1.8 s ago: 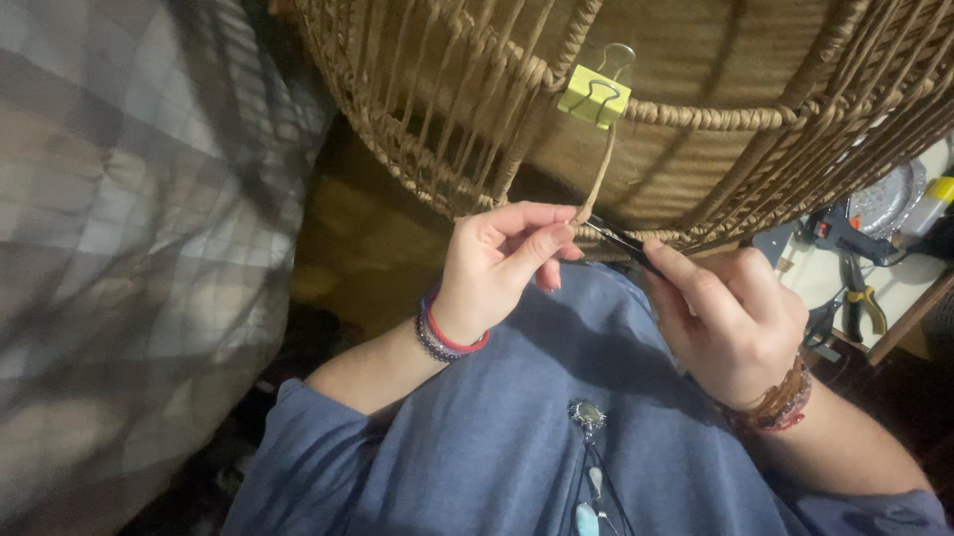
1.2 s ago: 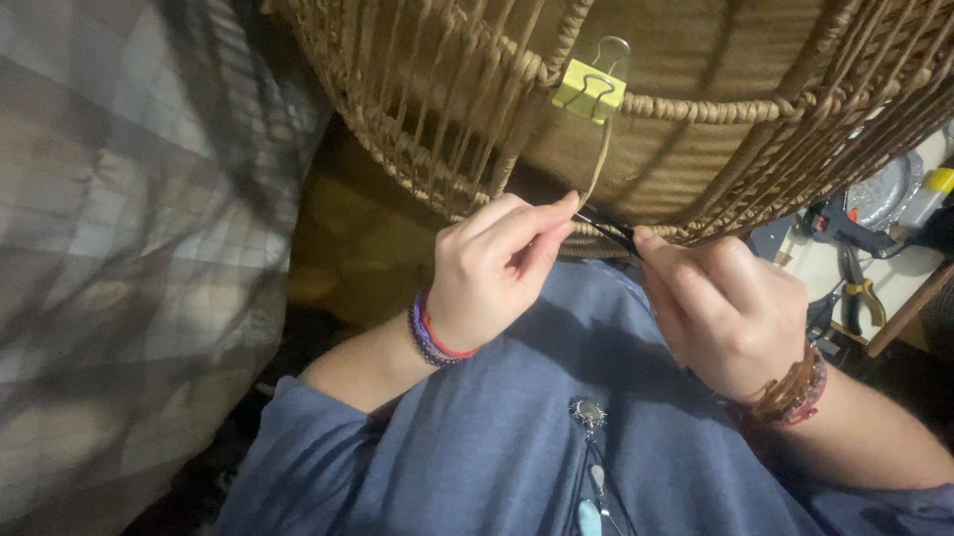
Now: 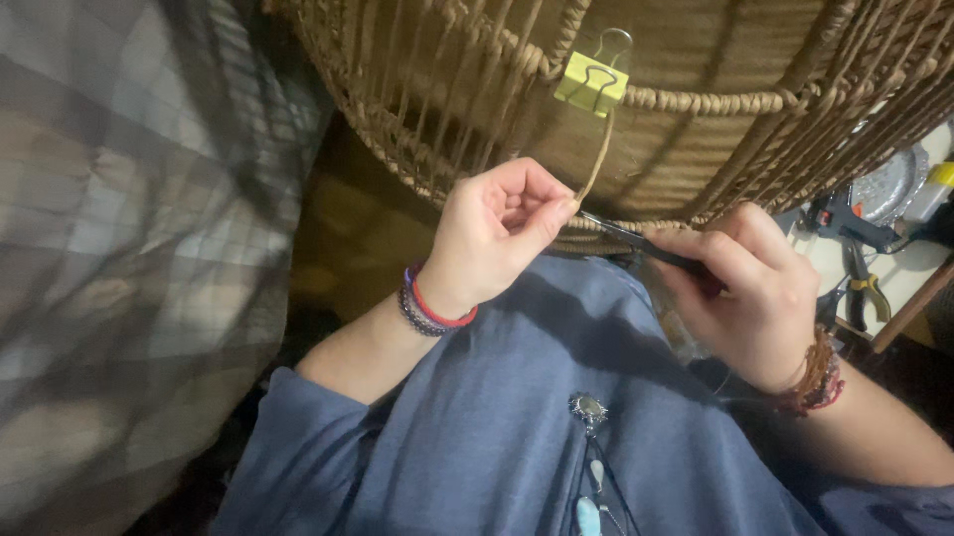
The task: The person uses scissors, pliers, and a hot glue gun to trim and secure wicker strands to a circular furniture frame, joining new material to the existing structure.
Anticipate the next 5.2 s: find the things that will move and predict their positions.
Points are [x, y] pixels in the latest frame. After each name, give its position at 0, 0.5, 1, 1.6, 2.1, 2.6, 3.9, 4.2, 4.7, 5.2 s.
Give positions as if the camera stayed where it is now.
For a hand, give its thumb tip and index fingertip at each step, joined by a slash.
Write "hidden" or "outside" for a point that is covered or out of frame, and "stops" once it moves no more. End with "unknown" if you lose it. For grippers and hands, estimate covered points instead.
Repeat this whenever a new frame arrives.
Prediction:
left hand: [571, 204]/[566, 209] [564, 222]/[576, 198] [561, 214]/[572, 207] [563, 216]/[574, 195] [567, 223]/[582, 197] [572, 227]/[609, 208] [559, 216]/[575, 199] [558, 214]/[574, 200] [562, 215]/[575, 197] [564, 215]/[573, 217]
right hand: [657, 253]/[657, 238] [647, 253]/[647, 236] [651, 257]/[651, 239] [644, 260]/[642, 238] [659, 255]/[642, 230] [645, 247]/[639, 228] [652, 260]/[636, 234] [639, 242]/[638, 224] [631, 248]/[635, 231] [624, 252]/[629, 228]

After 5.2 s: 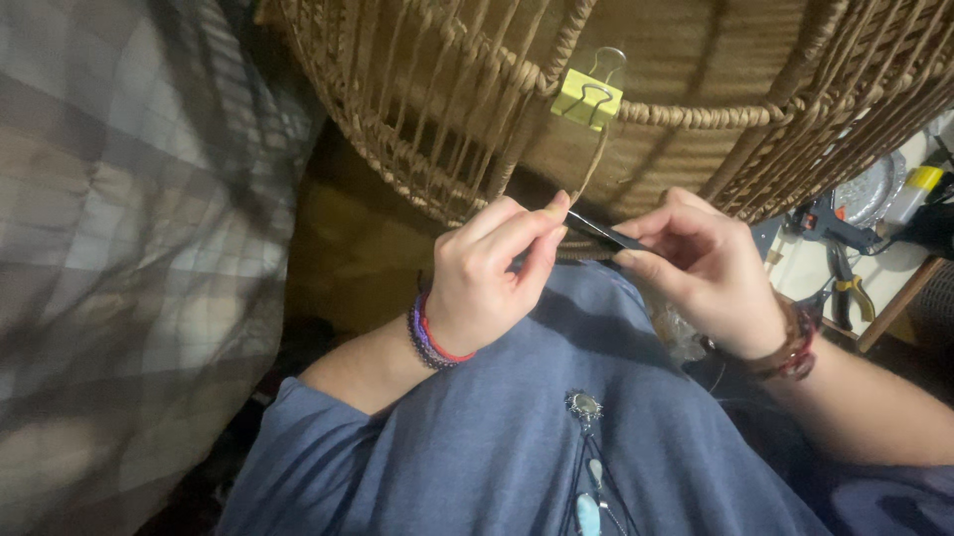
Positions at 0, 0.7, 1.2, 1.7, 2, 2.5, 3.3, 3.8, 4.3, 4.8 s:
black tweezers: [611, 235] [602, 227] [612, 235] [608, 234] [604, 219] [606, 219] [735, 267] [878, 300] [878, 256] [874, 275]
gray staple gun: [765, 235] [765, 235] [765, 235] [765, 235] [765, 235] [765, 235] [765, 235] [781, 230] [739, 218] [786, 291]
loose wicker strand: [587, 177] [587, 178] [586, 176] [587, 177] [589, 176] [591, 174] [635, 170] hidden hidden hidden
left hand: [560, 223]/[568, 224] [559, 227]/[562, 228] [560, 224]/[562, 224] [559, 224]/[564, 225] [563, 225]/[567, 228] [566, 226]/[568, 226] [705, 248]/[721, 246] [803, 240]/[790, 215] [772, 243]/[753, 191] [864, 356]/[875, 267]
right hand: [617, 257]/[622, 234] [645, 265]/[633, 230] [613, 254]/[623, 233] [608, 261]/[618, 250] [642, 263]/[627, 223] [657, 252]/[629, 236] [775, 306]/[763, 282] [863, 334]/[881, 300] [880, 290]/[891, 263] [758, 338]/[748, 298]

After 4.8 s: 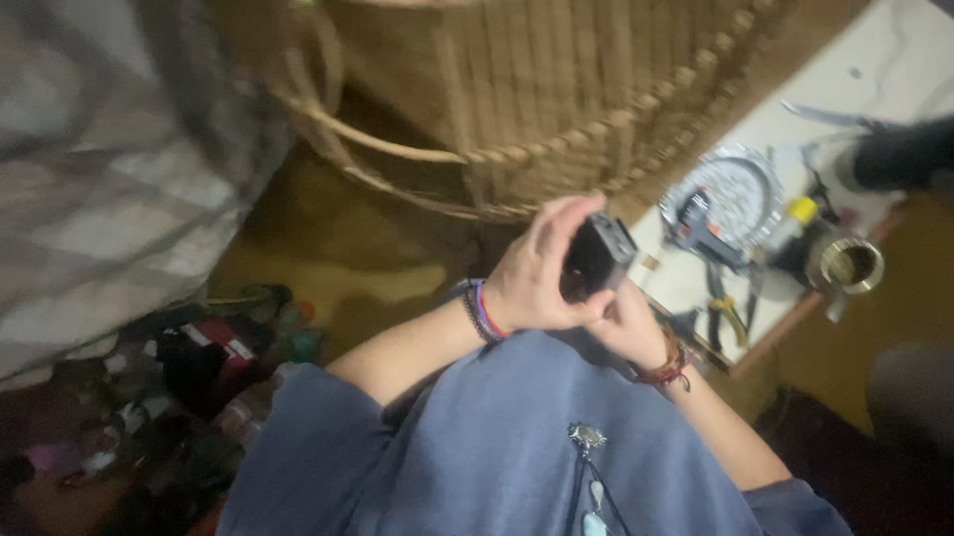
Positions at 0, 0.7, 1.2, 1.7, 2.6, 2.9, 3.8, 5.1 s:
gray staple gun: [599, 258] [467, 211] [432, 216] [430, 219] [434, 205] [445, 204] [624, 300] [644, 236]
loose wicker strand: hidden [325, 75] [312, 67] [320, 66] [336, 84] [360, 97] hidden [328, 67]
left hand: [608, 297]/[598, 196] [277, 86]/[291, 120] [247, 62]/[259, 94] [251, 62]/[260, 83] [254, 60]/[268, 87] [282, 73]/[306, 64] [611, 272]/[615, 273] [649, 257]/[656, 238]
right hand: [575, 303]/[575, 265] [428, 222]/[436, 180] [385, 215]/[407, 172] [382, 217]/[404, 177] [373, 216]/[402, 181] [380, 213]/[401, 180] [597, 321]/[634, 307] [724, 338]/[748, 336]

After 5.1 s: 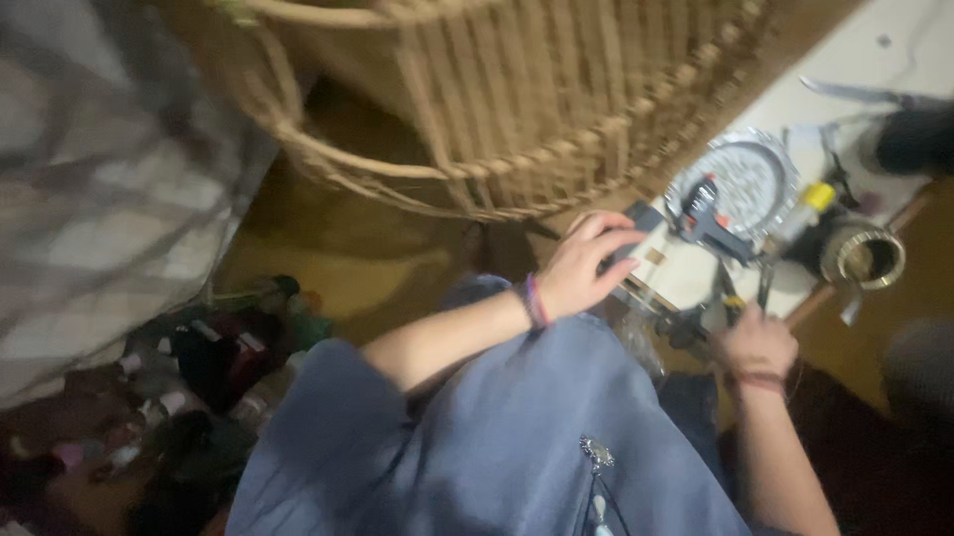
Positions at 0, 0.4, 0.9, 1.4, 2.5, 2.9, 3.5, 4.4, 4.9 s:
gray staple gun: [632, 235] [607, 253] stops
yellow and black pliers: [730, 298] [698, 325] [453, 215] [416, 197] [447, 216] [450, 225] [340, 121] outside outside
yellow binder clip: [226, 2] [226, 2] [226, 2] [226, 2] [226, 2] [226, 2] [226, 2] outside outside
loose wicker strand: [280, 74] [333, 112] [347, 121] [338, 122] [366, 136] [369, 124] [370, 98] [289, 119] [334, 127]
left hand: [636, 260]/[644, 239] [238, 113]/[289, 111] [272, 138]/[282, 140] [254, 134]/[250, 130] [298, 152]/[325, 160] [305, 142]/[325, 148] [296, 138]/[304, 141] [198, 171]/[204, 171] [254, 158]/[263, 161]
right hand: [721, 326]/[746, 323] [683, 351]/[697, 332] [452, 261]/[454, 193] [411, 229]/[415, 180] [450, 260]/[455, 196] [448, 265]/[457, 203] [346, 129]/[312, 74] outside outside

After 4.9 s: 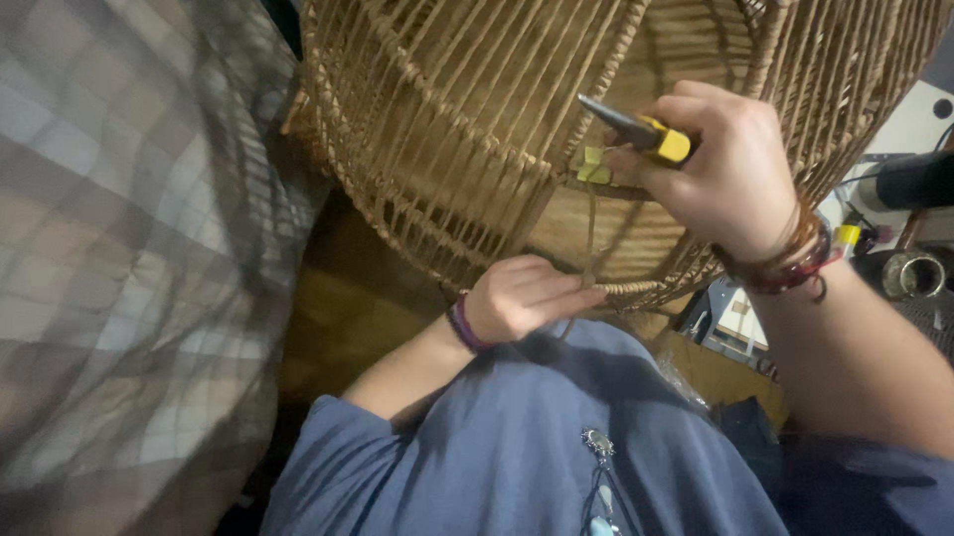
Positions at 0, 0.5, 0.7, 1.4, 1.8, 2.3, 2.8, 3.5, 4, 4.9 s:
yellow and black pliers: [662, 140] [630, 150] [617, 160] [792, 379] [807, 327] [809, 319] stops
black-handled scissors: [800, 331] [800, 331] [800, 331] [800, 331] [800, 331] [816, 336] [832, 373] outside outside outside
yellow binder clip: [596, 165] [585, 184] [584, 182] hidden hidden hidden hidden hidden hidden hidden
small brown paper piece: [737, 305] [737, 305] [737, 305] [737, 305] [741, 304] [746, 304] [841, 314] [950, 359] [937, 359] [900, 342]
left hand: [578, 294]/[599, 295] [572, 281]/[600, 277] [578, 280]/[605, 272] [787, 329]/[782, 330] [752, 289]/[749, 290] [750, 303]/[754, 299] [855, 316]/[845, 316] outside outside/[948, 362] [919, 343]/[914, 345]
right hand: [606, 160]/[641, 145] [588, 167]/[631, 165] [596, 178]/[617, 153] [792, 396]/[808, 390] [813, 348]/[834, 329] [776, 351]/[810, 326] [806, 396]/[817, 389] [953, 435]/[921, 394] [919, 422]/[917, 400] [924, 440]/[881, 388]

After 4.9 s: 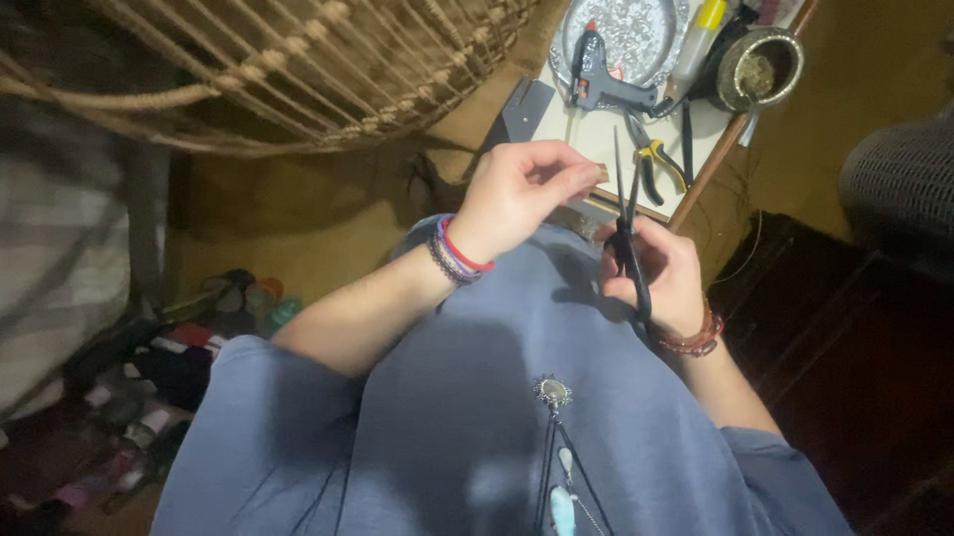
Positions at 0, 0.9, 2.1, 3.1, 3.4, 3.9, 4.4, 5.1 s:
black-handled scissors: [625, 238] [618, 242] [514, 176] stops
hot glue gun: [604, 86] [604, 86] [630, 66] [656, 170] [654, 170] [647, 164] [661, 153] [622, 172]
small brown paper piece: [599, 173] [604, 194] [484, 151] [509, 192] [511, 191] [507, 186] [503, 180] [482, 171]
left hand: [594, 171]/[598, 175] [597, 187]/[601, 197] [470, 143]/[478, 166] [498, 188]/[481, 213] [496, 186]/[480, 214] [496, 183]/[477, 211] [491, 176]/[475, 204] [467, 169]/[452, 199]
right hand: [593, 297]/[599, 236] [585, 270]/[600, 247] [644, 74]/[648, 61] [647, 194]/[663, 156] [649, 193]/[662, 169] [653, 188]/[667, 159] [626, 190]/[653, 170] [617, 206]/[623, 161]

